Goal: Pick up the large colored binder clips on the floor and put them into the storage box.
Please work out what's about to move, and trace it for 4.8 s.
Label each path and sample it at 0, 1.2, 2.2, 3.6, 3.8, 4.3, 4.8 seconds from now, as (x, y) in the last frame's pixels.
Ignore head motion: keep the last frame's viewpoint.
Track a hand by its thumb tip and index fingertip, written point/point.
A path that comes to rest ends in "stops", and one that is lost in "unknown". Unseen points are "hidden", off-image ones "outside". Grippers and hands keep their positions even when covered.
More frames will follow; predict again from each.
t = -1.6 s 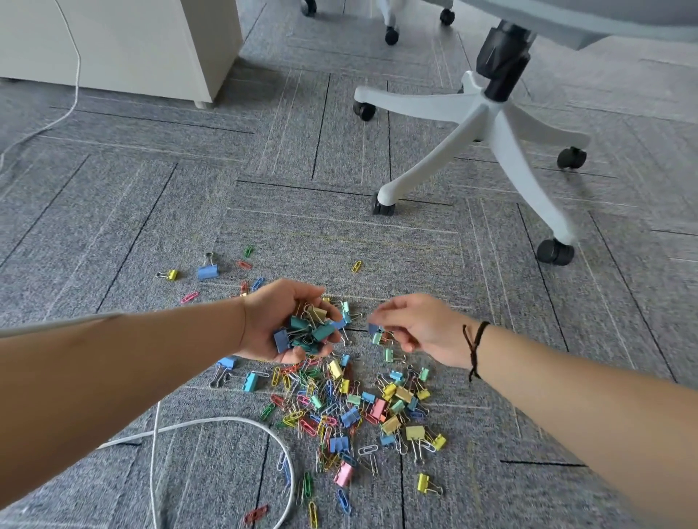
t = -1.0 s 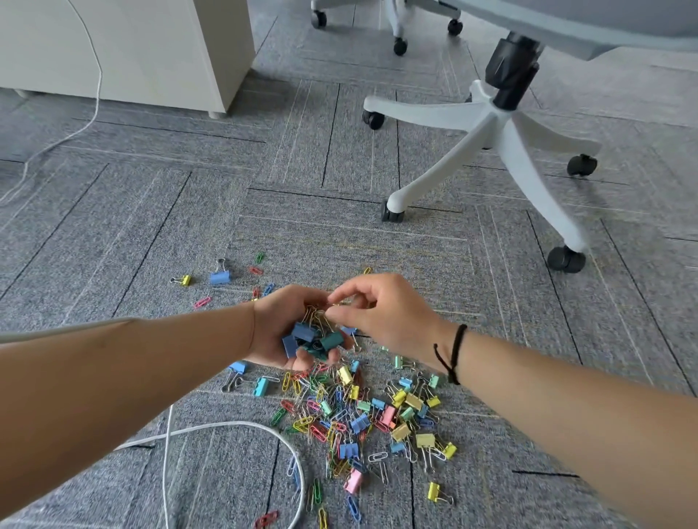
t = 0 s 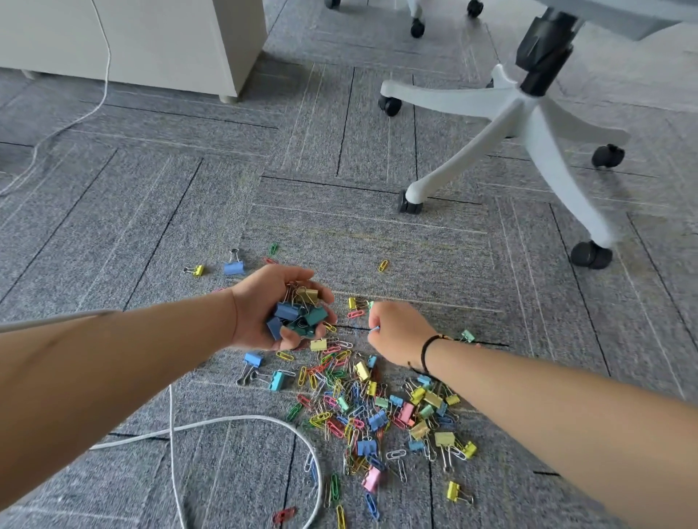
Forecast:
bunch of blue, teal and gold binder clips: (298, 313) (308, 370) (299, 378) (305, 382) stops
blue binder clip: (377, 420) (393, 407) hidden hidden hidden (492, 431) hidden
blue binder clip: (366, 447) (366, 447) (374, 449) hidden hidden (479, 423) hidden
left hand: (317, 280)/(328, 307) (326, 327)/(339, 355) (319, 339)/(332, 363) (323, 350)/(335, 374) stops
right hand: (378, 328)/(376, 334) (391, 392)/(390, 403) (357, 447)/(361, 449) (408, 428)/(433, 441) (419, 421)/(428, 444) (473, 386)/(480, 408) (409, 404)/(416, 401)

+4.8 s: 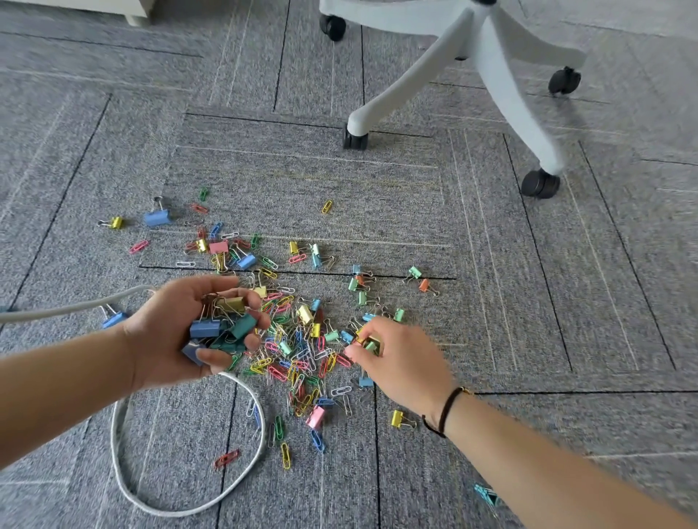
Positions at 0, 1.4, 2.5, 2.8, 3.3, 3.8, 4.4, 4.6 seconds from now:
blue binder clip: hidden (445, 339) hidden hidden hidden hidden (428, 374) (430, 365)
blue binder clip: hidden (437, 333) hidden hidden hidden hidden (422, 362) (424, 353)
gold binder clip: hidden (432, 300) hidden hidden hidden hidden (401, 340) (406, 330)
pink binder clip: (352, 349) (352, 349) (352, 349) (352, 349) (352, 349) (348, 350) (375, 331) (390, 319)
right hand: (348, 341)/(357, 339) (425, 293)/(423, 311) (343, 339)/(357, 322) (353, 328)/(364, 314) (358, 330)/(369, 318) (331, 347)/(354, 345) (380, 325)/(364, 346) (388, 314)/(384, 335)

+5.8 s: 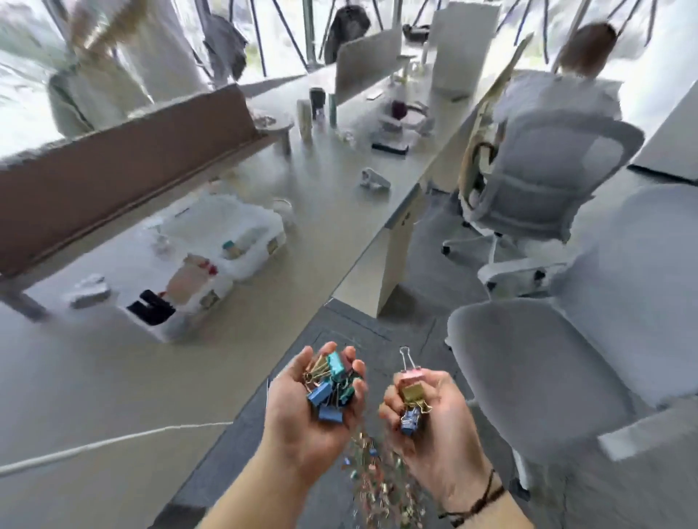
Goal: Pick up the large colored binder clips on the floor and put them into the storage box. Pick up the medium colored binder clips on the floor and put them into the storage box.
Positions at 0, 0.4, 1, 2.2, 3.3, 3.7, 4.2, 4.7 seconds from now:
bunch of blue, teal and gold binder clips: (330, 385) (185, 309) (195, 226) hidden hidden hidden hidden hidden
blue binder clip: (409, 424) (275, 315) (230, 234) hidden hidden hidden hidden hidden
blue binder clip: (410, 417) (270, 311) (225, 233) hidden hidden hidden hidden hidden
gold binder clip: (413, 392) (275, 294) hidden hidden hidden hidden hidden hidden
pink binder clip: (412, 375) (275, 286) hidden hidden hidden hidden hidden hidden
teal binder clip: hidden hidden hidden hidden (361, 457) (361, 458) (359, 449) (330, 449)
left hand: (324, 350)/(338, 349) (173, 290)/(184, 281) (176, 211)/(195, 212) (322, 351)/(335, 365) (336, 447)/(333, 439) (339, 445)/(340, 443) (338, 435)/(346, 444) (334, 437)/(341, 447)
right hand: (411, 375)/(407, 388) (268, 286)/(263, 292) (222, 222)/(218, 223) (426, 448)/(418, 452) (365, 462)/(363, 449) (359, 459)/(361, 448) (355, 450)/(360, 448) (348, 447)/(351, 446)

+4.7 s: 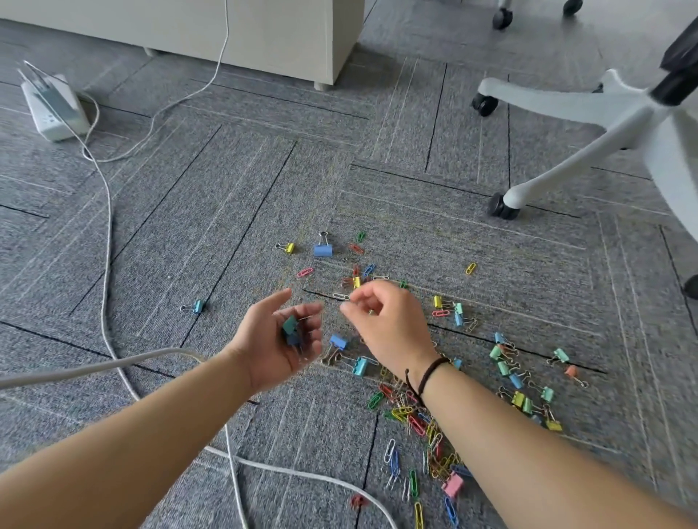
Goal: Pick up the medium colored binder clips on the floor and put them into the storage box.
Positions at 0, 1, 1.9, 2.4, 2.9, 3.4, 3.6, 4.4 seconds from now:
blue binder clip: (293, 339) hidden (277, 339) (285, 332) (283, 320) (272, 303) (272, 304) hidden
teal binder clip: (290, 325) (286, 326) (286, 322) (290, 316) (289, 311) (283, 294) stops
turquoise binder clip: (360, 366) (279, 341) (293, 331) (295, 326) (301, 316) (298, 301) (303, 302) (302, 306)
blue binder clip: (338, 341) hidden (309, 323) (293, 351) (294, 339) (292, 323) (295, 326) (286, 331)
pink binder clip: (372, 287) (372, 287) (372, 287) (372, 288) (326, 296) (277, 304) (281, 305) (275, 303)
large blue binder clip: (323, 250) (323, 250) (323, 250) (323, 250) (323, 250) (325, 253) (318, 266) (282, 325)
left hand: (295, 293)/(320, 313) (261, 294)/(305, 313) (251, 284)/(302, 307) (260, 287)/(308, 300) (252, 275)/(306, 293) (255, 274)/(296, 277) (255, 272)/(300, 277) (260, 275)/(294, 278)
right hand: (340, 303)/(349, 301) (326, 316)/(333, 316) (310, 312)/(314, 319) (371, 294)/(381, 281) (354, 277)/(360, 275) (316, 254)/(317, 240) (314, 249)/(315, 248) (279, 256)/(283, 246)

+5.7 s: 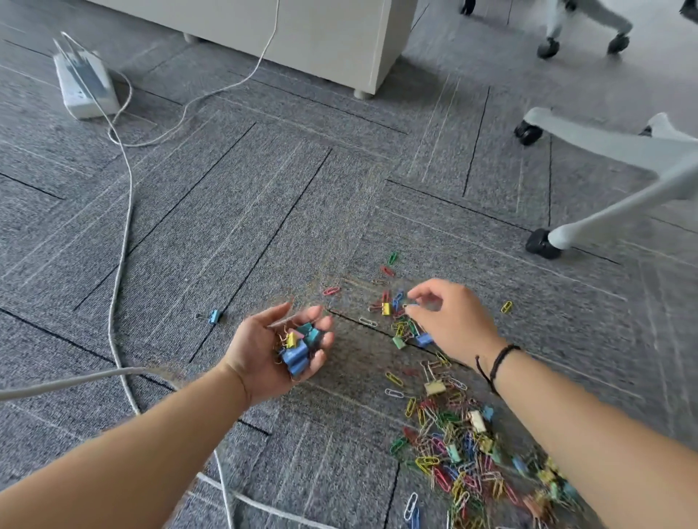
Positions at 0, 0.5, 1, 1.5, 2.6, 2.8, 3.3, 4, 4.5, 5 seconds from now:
turquoise binder clip: (313, 335) (336, 352) hidden hidden hidden hidden hidden hidden hidden hidden
blue binder clip: (299, 365) (320, 382) (353, 380) (323, 382) (345, 378) (342, 384) (350, 396) (371, 405) (396, 436) (414, 439)
pink binder clip: (296, 335) (317, 350) hidden hidden hidden hidden hidden hidden hidden hidden
large blue binder clip: (294, 353) (316, 367) (349, 365) (318, 366) (342, 359) (340, 366) (349, 377) (370, 386) (397, 415) (416, 421)
yellow binder clip: (290, 339) (307, 352) (338, 350) (312, 349) (331, 336) (329, 341) (336, 351) (356, 355) (382, 382) (399, 386)
blue binder clip: (424, 339) (429, 340) (385, 343) (341, 359) (366, 351) (363, 357) (373, 369) (398, 385) (424, 419) (444, 425)
yellow binder clip: (386, 309) (386, 309) (386, 309) (386, 309) (354, 327) (349, 333) (357, 342) (374, 352) (397, 383) hidden
gold binder clip: (434, 387) (434, 387) (434, 387) (434, 387) (434, 387) (434, 387) (415, 374) (389, 356) (409, 372) (430, 389)
left hand: (291, 307)/(318, 312) (307, 319)/(346, 325) (342, 316)/(384, 331) (315, 320)/(350, 327) (343, 318)/(378, 320) (342, 324)/(375, 328) (349, 334)/(384, 342) (376, 342)/(407, 345) (413, 374)/(436, 376) (419, 366)/(451, 385)
right hand: (406, 307)/(408, 301) (420, 342)/(425, 331) (383, 351)/(387, 340) (402, 321)/(404, 297) (410, 317)/(409, 303) (455, 338)/(456, 328) (439, 378)/(469, 396) (491, 362)/(499, 375) (486, 435)/(475, 404) (489, 429)/(488, 405)

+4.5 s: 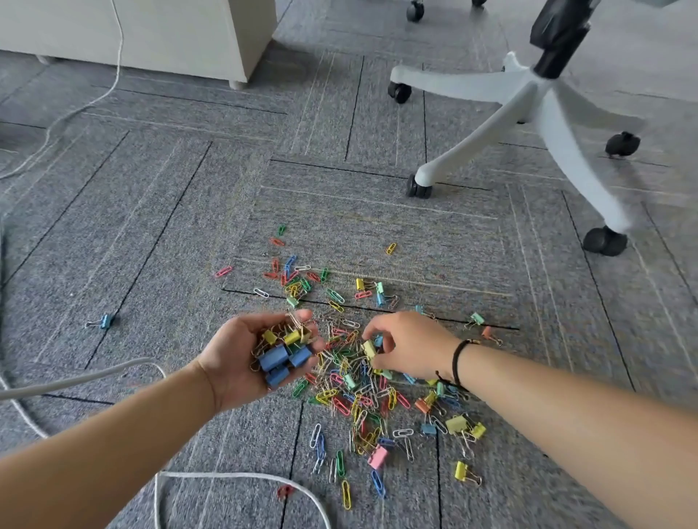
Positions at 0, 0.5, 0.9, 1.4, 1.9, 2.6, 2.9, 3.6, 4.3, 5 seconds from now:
blue binder clip: (277, 376) (297, 375) (291, 374) (298, 372) (290, 386) (303, 406) (308, 414) (311, 416) (325, 416) (328, 417)
large blue binder clip: (273, 358) (294, 359) (288, 356) (294, 351) (287, 364) (300, 384) (306, 391) (307, 393) (321, 393) (325, 394)
yellow binder clip: (269, 337) (290, 338) (282, 336) (289, 327) (284, 340) (300, 359) (306, 366) (310, 364) (325, 363) (329, 364)
blue binder clip: (300, 356) (321, 356) (315, 356) (316, 356) (312, 367) (326, 389) (331, 400) (337, 402) (352, 398) (354, 401)
gold binder clip: (302, 325) (325, 335) (319, 335) hidden hidden hidden hidden hidden hidden hidden
gold binder clip: (370, 349) (373, 350) (381, 337) (324, 337) (310, 350) (325, 370) (331, 379) (340, 379) (354, 376) (357, 380)
pink binder clip: (377, 457) (377, 457) (377, 457) (377, 457) (377, 457) (378, 470) (362, 443) (324, 381) (337, 379) (339, 382)
left hand: (285, 320)/(307, 317) (292, 312)/(326, 322) (282, 312)/(319, 325) (291, 303)/(323, 317) (292, 321)/(318, 331) (303, 335)/(336, 353) (307, 341)/(340, 365) (322, 344)/(348, 358) (337, 340)/(366, 357) (342, 341)/(368, 360)
right hand: (369, 357)/(361, 335) (372, 351)/(372, 333) (375, 336)/(385, 338) (325, 352)/(329, 319) (455, 394)/(457, 380) (378, 464)/(382, 449) (376, 420)/(381, 421) (433, 359)/(438, 355) (410, 408)/(414, 397) (470, 424)/(458, 409)

